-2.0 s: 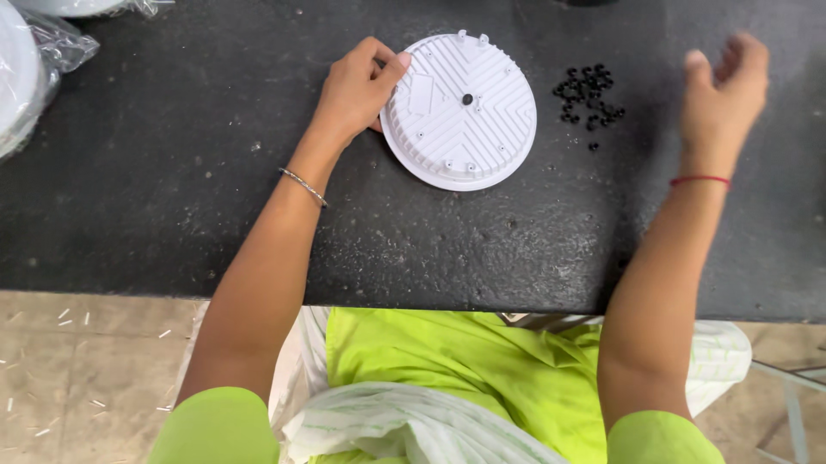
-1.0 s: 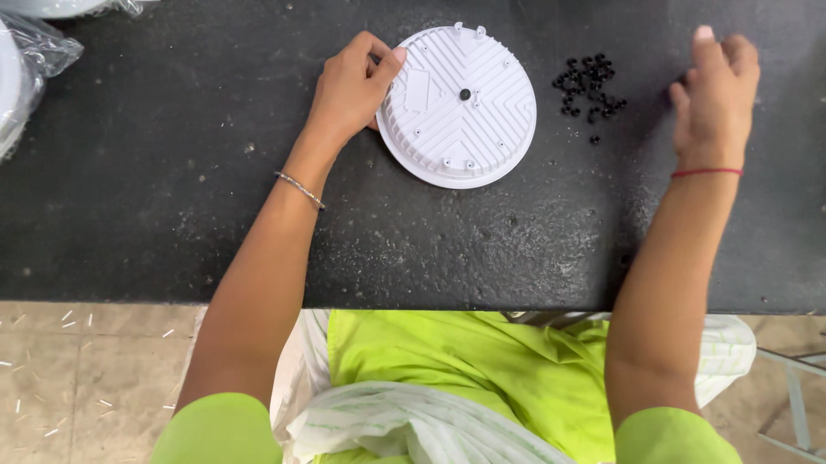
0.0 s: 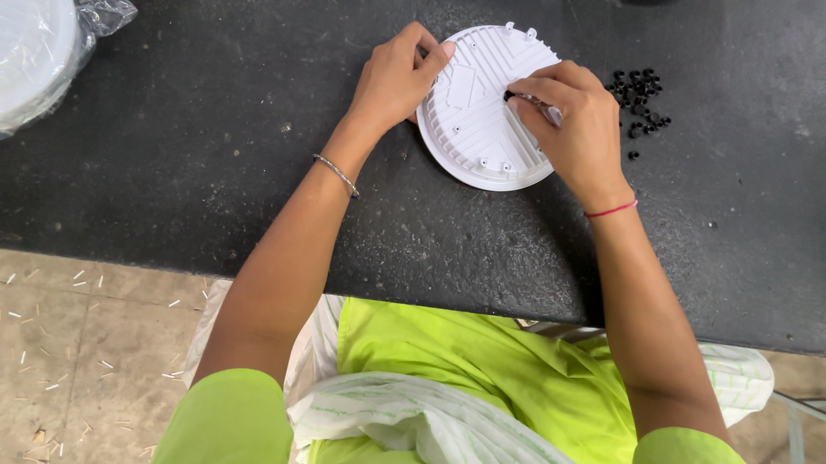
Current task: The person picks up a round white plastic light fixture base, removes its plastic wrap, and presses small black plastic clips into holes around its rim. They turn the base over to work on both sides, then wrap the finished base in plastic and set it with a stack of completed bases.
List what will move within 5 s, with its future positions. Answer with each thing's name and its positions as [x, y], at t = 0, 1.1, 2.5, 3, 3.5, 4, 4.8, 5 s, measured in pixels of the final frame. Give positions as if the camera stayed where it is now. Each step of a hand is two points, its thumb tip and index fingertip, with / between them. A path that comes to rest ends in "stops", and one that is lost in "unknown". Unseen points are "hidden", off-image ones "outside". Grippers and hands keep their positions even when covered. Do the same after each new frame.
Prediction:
round white ribbed fixture base: [494, 107] [495, 109] [507, 82] outside hidden hidden outside outside
left hand: [452, 48]/[434, 58] [452, 49]/[433, 60] [464, 49]/outside outside outside outside outside outside
right hand: [517, 105]/[516, 86] [531, 116]/[513, 97] [597, 96]/[578, 78] outside outside unknown

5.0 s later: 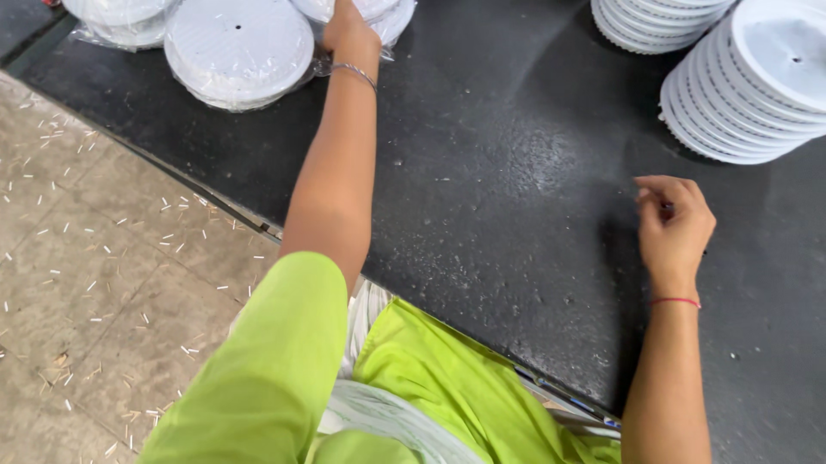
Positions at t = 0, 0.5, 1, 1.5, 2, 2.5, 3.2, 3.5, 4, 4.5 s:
round white ribbed fixture base: [338, 5] outside [612, 118] [641, 187] [623, 210] [595, 209] [588, 220] [577, 218] [582, 223] [594, 223]
round white ribbed fixture base: hidden hidden hidden [609, 191] [590, 218] [565, 220] hidden hidden hidden hidden
clear plastic bag: [338, 6] outside [609, 120] [642, 194] [625, 215] [592, 210] [586, 222] [576, 219] [580, 223] [591, 225]
left hand: outside outside [545, 124]/[523, 81] [554, 221]/[581, 150] [614, 217]/[621, 155] [585, 181]/[582, 178] [583, 195]/[586, 168] [581, 191]/[570, 183] [576, 210]/[580, 187] [566, 193]/[573, 175]
right hand: [650, 190]/[641, 184] [644, 192]/[634, 182] [633, 181]/[646, 154] [668, 190]/[660, 145] [605, 205]/[634, 147] [595, 200]/[601, 193] [587, 203]/[596, 168] [585, 202]/[592, 186] [602, 200]/[604, 186] [583, 210]/[598, 186]

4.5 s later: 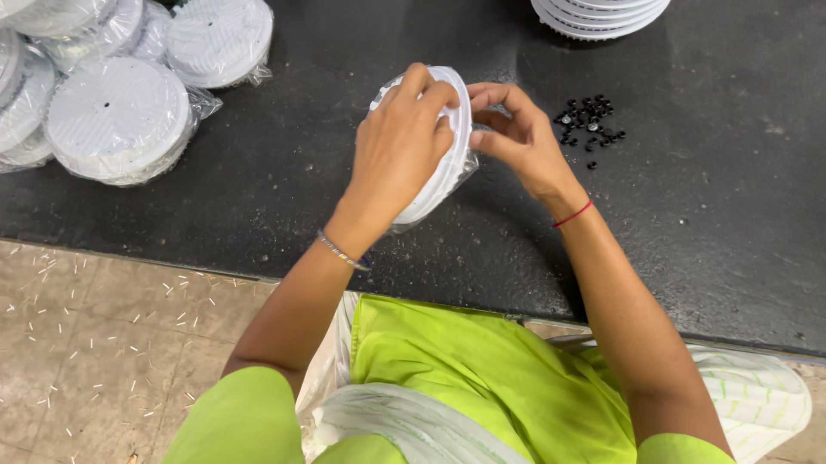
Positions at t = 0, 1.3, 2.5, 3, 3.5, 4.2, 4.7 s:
round white ribbed fixture base: [418, 144] [408, 144] [392, 124] [402, 127] [401, 129] [404, 133] [417, 134]
clear plastic bag: [419, 147] [408, 145] [388, 126] [400, 128] [398, 131] [409, 132] [420, 132]
left hand: [449, 128]/[448, 108] [454, 143]/[448, 137] [367, 112]/[362, 103] [417, 141]/[414, 129] [450, 165]/[449, 139] [473, 125]/[466, 70] [449, 112]/[466, 88]
right hand: [475, 137]/[479, 109] [472, 137]/[475, 127] [458, 145]/[454, 119] [458, 159]/[458, 136] [460, 167]/[464, 133] [499, 115]/[500, 102] [487, 123]/[508, 93]

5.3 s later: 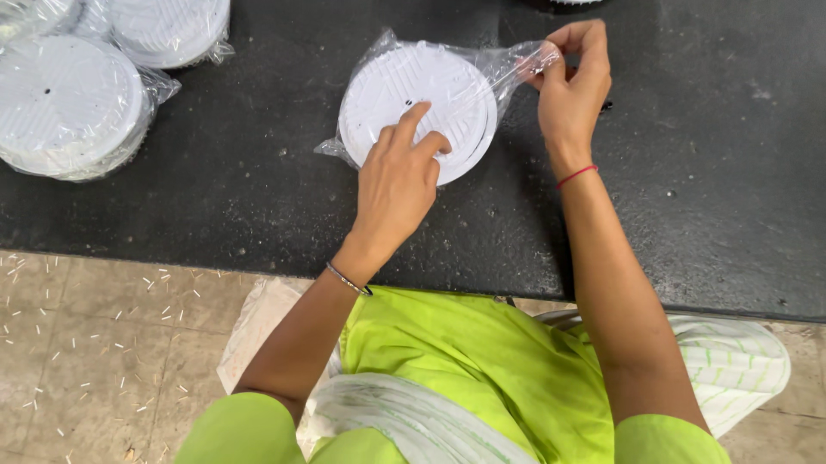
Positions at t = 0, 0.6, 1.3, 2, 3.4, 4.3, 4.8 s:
round white ribbed fixture base: [416, 108] [415, 110] [427, 113] [444, 124] [488, 49] [444, 62] [452, 107]
clear plastic bag: [426, 101] [422, 107] [445, 119] [423, 109] hidden hidden hidden
left hand: [428, 160]/[441, 149] [463, 190]/[459, 186] [364, 58]/[371, 55] [314, 46]/[327, 52] [281, 325]/[284, 322] [328, 342]/[339, 341] [374, 45]/[375, 36]
right hand: [549, 44]/[553, 42] [497, 124]/[495, 93] [499, 114]/[496, 102] [508, 80]/[502, 78] [566, 51]/[535, 55] [504, 93]/[508, 72] [524, 91]/[510, 67]

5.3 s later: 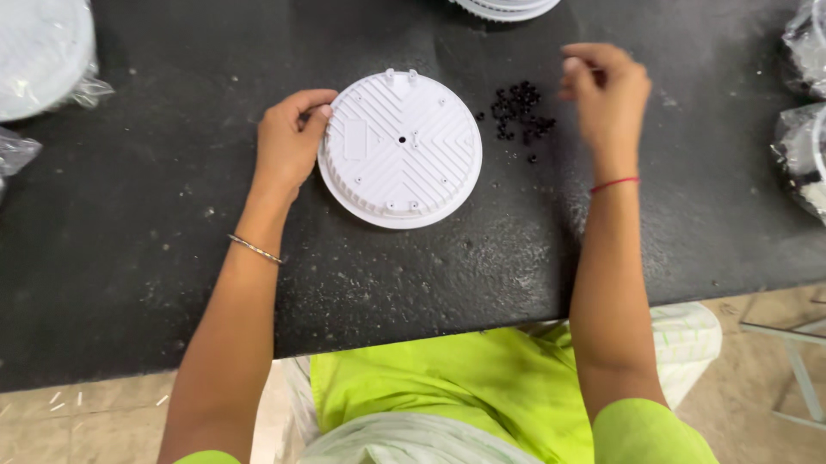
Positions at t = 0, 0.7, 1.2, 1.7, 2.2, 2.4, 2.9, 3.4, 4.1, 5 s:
round white ribbed fixture base: [400, 147] [401, 144] [423, 143] [427, 144] [426, 144] [425, 144] [424, 145] [422, 146] [437, 148] outside
small black plastic clip: hidden hidden [507, 77] [428, 132] [425, 134] [424, 136] [423, 137] [433, 138] [445, 140] hidden
left hand: [329, 108]/[333, 94] [329, 108]/[335, 97] [346, 110]/[349, 99] [353, 111]/[356, 102] [353, 111]/[356, 101] [353, 112]/[356, 102] [352, 113]/[354, 102] [350, 116]/[353, 104] [354, 94]/[363, 121] [293, 61]/[309, 72]
right hand: [567, 65]/[560, 54] [530, 121]/[543, 109] [507, 90]/[514, 73] [441, 141]/[438, 121] [440, 142]/[436, 121] [447, 137]/[437, 119] [453, 146]/[429, 134] [459, 145]/[431, 143] [546, 166]/[535, 141] outside

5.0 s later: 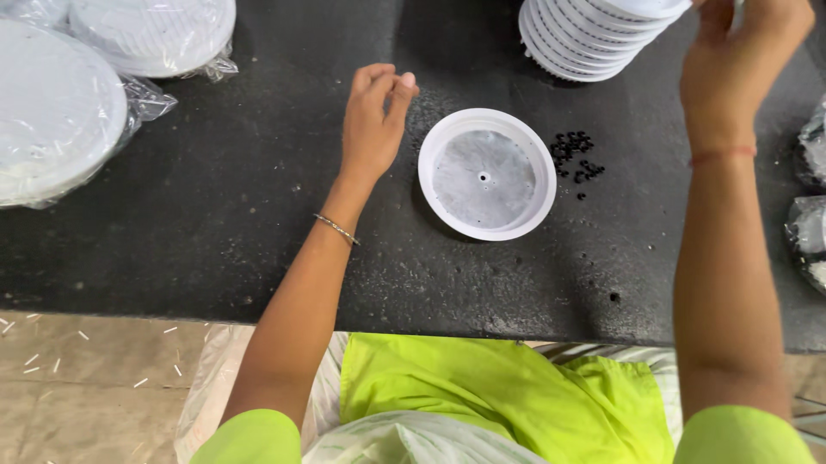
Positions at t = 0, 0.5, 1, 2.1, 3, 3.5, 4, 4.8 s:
round white ribbed fixture base: [487, 174] [487, 174] [487, 174] [494, 138] [456, 177] [460, 177] [462, 177] [468, 175]
small black plastic clip: hidden hidden hidden hidden hidden hidden [546, 162] [478, 168]
left hand: [408, 79]/[410, 91] [407, 73]/[409, 89] [413, 88]/[408, 93] [410, 127]/[421, 114] [401, 149]/[414, 134] [405, 140]/[415, 135] [404, 140]/[414, 136] [408, 134]/[419, 134]
right hand: [707, 27]/[718, 17] [658, 20]/[638, 7] unknown

